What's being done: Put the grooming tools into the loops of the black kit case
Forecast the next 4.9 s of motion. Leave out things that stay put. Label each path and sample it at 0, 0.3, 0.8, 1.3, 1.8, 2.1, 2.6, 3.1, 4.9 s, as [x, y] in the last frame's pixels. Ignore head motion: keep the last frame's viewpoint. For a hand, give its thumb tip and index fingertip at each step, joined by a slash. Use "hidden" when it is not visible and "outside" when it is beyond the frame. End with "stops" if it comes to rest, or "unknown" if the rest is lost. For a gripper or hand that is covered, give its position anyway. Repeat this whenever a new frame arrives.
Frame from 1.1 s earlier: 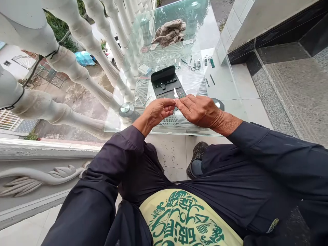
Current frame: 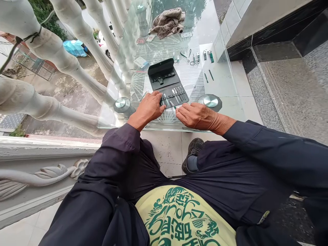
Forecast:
flat silver nail file: [173, 105] [171, 104] [171, 104] [169, 102] [167, 99] stops
left hand: [165, 107]/[164, 101] [165, 107]/[164, 103] [165, 107]/[163, 104] [165, 108]/[163, 104] [165, 107]/[164, 103] [153, 91]/[153, 86] [142, 99]/[142, 96] [144, 101]/[145, 97] unknown
right hand: [182, 114]/[181, 117] [181, 114]/[180, 117] [180, 112]/[179, 116] [179, 107]/[176, 111] [178, 106]/[175, 108] [179, 105]/[177, 107] [185, 97]/[188, 102] [186, 96]/[188, 100] [165, 162]/[166, 157]

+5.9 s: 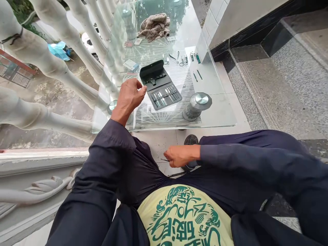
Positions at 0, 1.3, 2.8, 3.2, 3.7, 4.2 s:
slim green-handled grooming tool: [165, 160] [170, 89] [160, 89] [161, 91] [162, 95] [162, 95]
left hand: [147, 87]/[142, 90] [167, 79]/[165, 84] [158, 82]/[156, 82] [160, 84]/[157, 84] [161, 87]/[158, 84] [162, 88]/[159, 85]
right hand: [173, 163]/[173, 160] [174, 95]/[176, 94] [189, 87]/[190, 91] [182, 96]/[183, 97] [174, 110]/[178, 104] [173, 109]/[177, 105]

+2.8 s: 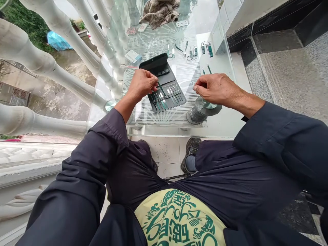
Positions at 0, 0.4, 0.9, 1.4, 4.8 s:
slim green-handled grooming tool: [161, 89] [162, 91] [163, 96] [163, 96] hidden
left hand: [159, 81]/[157, 81] [161, 83]/[158, 83] [162, 87]/[159, 83] [163, 88]/[159, 85] [162, 97]/[164, 95]
right hand: [195, 88]/[196, 92] [186, 98]/[187, 99] [175, 114]/[180, 108] [175, 113]/[179, 109] [217, 78]/[216, 82]

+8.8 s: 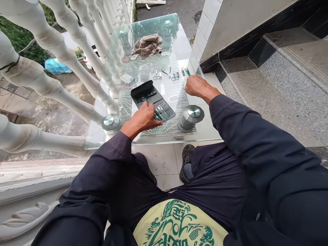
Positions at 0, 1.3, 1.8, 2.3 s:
short dark green manicure stick: [187, 89] [155, 107] [156, 110] [157, 112]
left hand: [162, 125]/[154, 113] [154, 101]/[152, 103] [154, 103]/[152, 105] [156, 108]/[152, 106]
right hand: [186, 91]/[187, 89] [172, 121]/[176, 122] stops

